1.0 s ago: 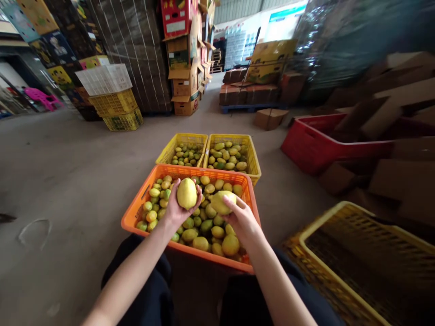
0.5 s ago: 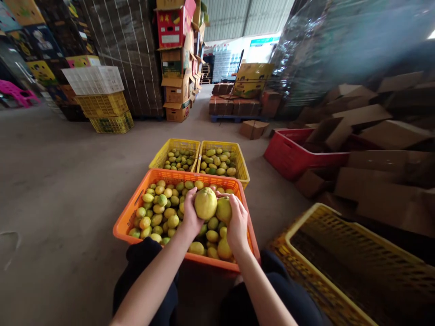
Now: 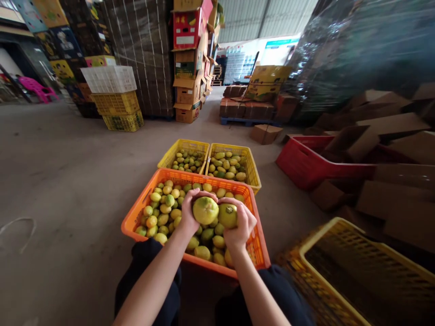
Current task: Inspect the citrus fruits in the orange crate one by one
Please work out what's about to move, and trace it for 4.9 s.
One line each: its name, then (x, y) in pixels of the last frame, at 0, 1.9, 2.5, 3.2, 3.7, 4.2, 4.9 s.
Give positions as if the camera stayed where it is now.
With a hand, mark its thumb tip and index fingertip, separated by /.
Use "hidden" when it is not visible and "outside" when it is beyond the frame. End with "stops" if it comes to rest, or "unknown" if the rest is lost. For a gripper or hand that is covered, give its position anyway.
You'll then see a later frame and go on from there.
large yellow-green lemon: (205, 210) (198, 207) (222, 205) (217, 202) (212, 205) (217, 203) (220, 206)
medium yellow lemon: (228, 216) hidden (198, 200) (196, 200) (195, 196) (193, 193) hidden
right hand: (238, 205)/(220, 204) (187, 212)/(194, 194) (215, 201)/(222, 193) (229, 193)/(218, 187) (212, 193)/(212, 193) (223, 193)/(216, 195) (225, 194)/(220, 197)

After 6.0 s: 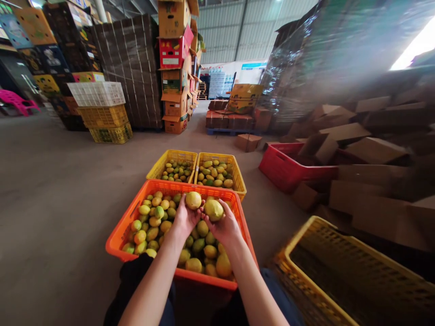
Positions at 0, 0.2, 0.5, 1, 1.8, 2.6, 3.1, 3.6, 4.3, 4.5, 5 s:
large yellow-green lemon: (213, 210) (213, 210) (220, 202) (217, 199) (210, 209) (210, 203) (217, 200) (219, 198) (216, 204) (213, 205) (212, 209)
medium yellow lemon: (193, 200) (192, 198) (191, 196) (194, 192) (187, 200) (185, 192) (187, 192) (192, 193) (179, 194) (186, 197) (184, 199)
left hand: (188, 195)/(200, 194) (191, 193)/(193, 192) (201, 202)/(188, 188) (194, 193)/(189, 188) (182, 191)/(191, 187) (191, 191)/(183, 185) (198, 200)/(184, 185) (199, 201)/(186, 184) (174, 184)/(185, 190) (178, 185)/(188, 192) (181, 193)/(188, 190)
right hand: (214, 200)/(210, 200) (211, 201)/(215, 199) (208, 203)/(223, 195) (215, 198)/(221, 194) (214, 198)/(209, 199) (207, 200)/(214, 194) (207, 204)/(224, 192) (207, 204)/(225, 189) (223, 194)/(216, 194) (222, 196)/(209, 197) (214, 198)/(205, 201)

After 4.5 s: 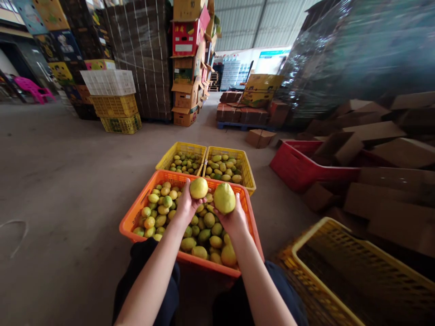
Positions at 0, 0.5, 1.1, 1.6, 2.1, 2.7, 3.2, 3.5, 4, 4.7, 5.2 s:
large yellow-green lemon: (224, 198) (224, 202) (219, 204) (220, 203) (217, 201) (222, 191) (223, 192) (224, 193) (232, 204) (239, 214) (233, 184)
medium yellow lemon: (198, 188) (196, 190) (192, 189) (195, 188) (197, 189) (201, 187) (202, 188) (192, 183) (198, 206) (191, 150) hidden
left hand: (191, 176)/(200, 183) (193, 184)/(200, 182) (190, 183)/(201, 179) (188, 180)/(199, 179) (186, 182)/(197, 180) (210, 192)/(199, 174) (208, 191)/(198, 174) (188, 178)/(188, 174) (199, 195)/(208, 203) (169, 178)/(175, 183) (167, 233)/(168, 236)
right hand: (234, 190)/(222, 190) (226, 191)/(218, 193) (225, 196)/(212, 195) (229, 192)/(219, 193) (221, 190)/(214, 192) (213, 197)/(226, 183) (214, 197)/(227, 182) (218, 196)/(231, 190) (239, 194)/(230, 194) (242, 201)/(235, 202) unknown

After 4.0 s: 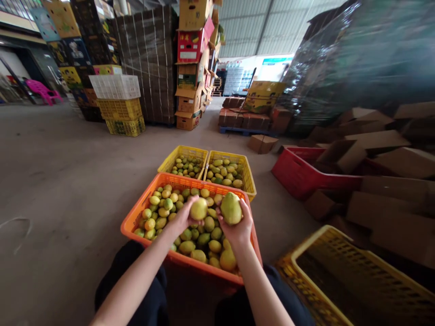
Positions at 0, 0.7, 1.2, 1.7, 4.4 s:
large yellow-green lemon: (231, 208) (238, 218) (233, 189) (228, 166) hidden
medium yellow lemon: (198, 209) (193, 154) hidden hidden hidden
left hand: (200, 198)/(208, 207) (171, 181)/(176, 186) (168, 235)/(168, 238) (167, 233)/(168, 237) (222, 200)/(226, 205)
right hand: (239, 198)/(230, 198) (241, 205)/(235, 207) unknown

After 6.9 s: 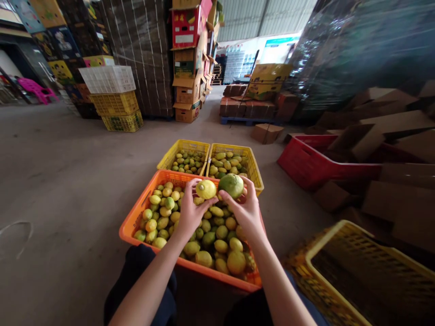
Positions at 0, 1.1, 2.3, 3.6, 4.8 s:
large green lemon: (231, 187) (226, 189) (228, 195) (224, 192) (223, 195)
left hand: (217, 199)/(202, 183) (199, 184)/(199, 182) (210, 192)/(210, 186) (202, 186)/(202, 188) (205, 189)/(206, 189)
right hand: (220, 190)/(233, 179) (235, 186)/(231, 181) (221, 191)/(222, 187) (229, 186)/(223, 186) (225, 188)/(221, 188)

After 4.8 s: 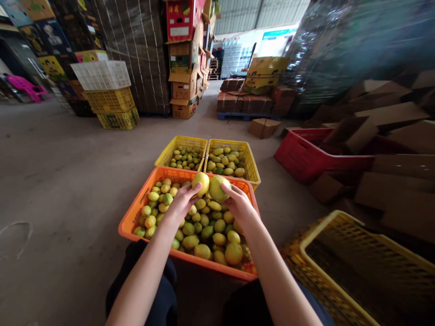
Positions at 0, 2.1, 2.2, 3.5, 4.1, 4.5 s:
left hand: (202, 183)/(203, 183) (209, 187)/(204, 186) (205, 184)/(204, 185) (198, 179)/(199, 182) (202, 182)/(204, 186) (211, 193)/(202, 180)

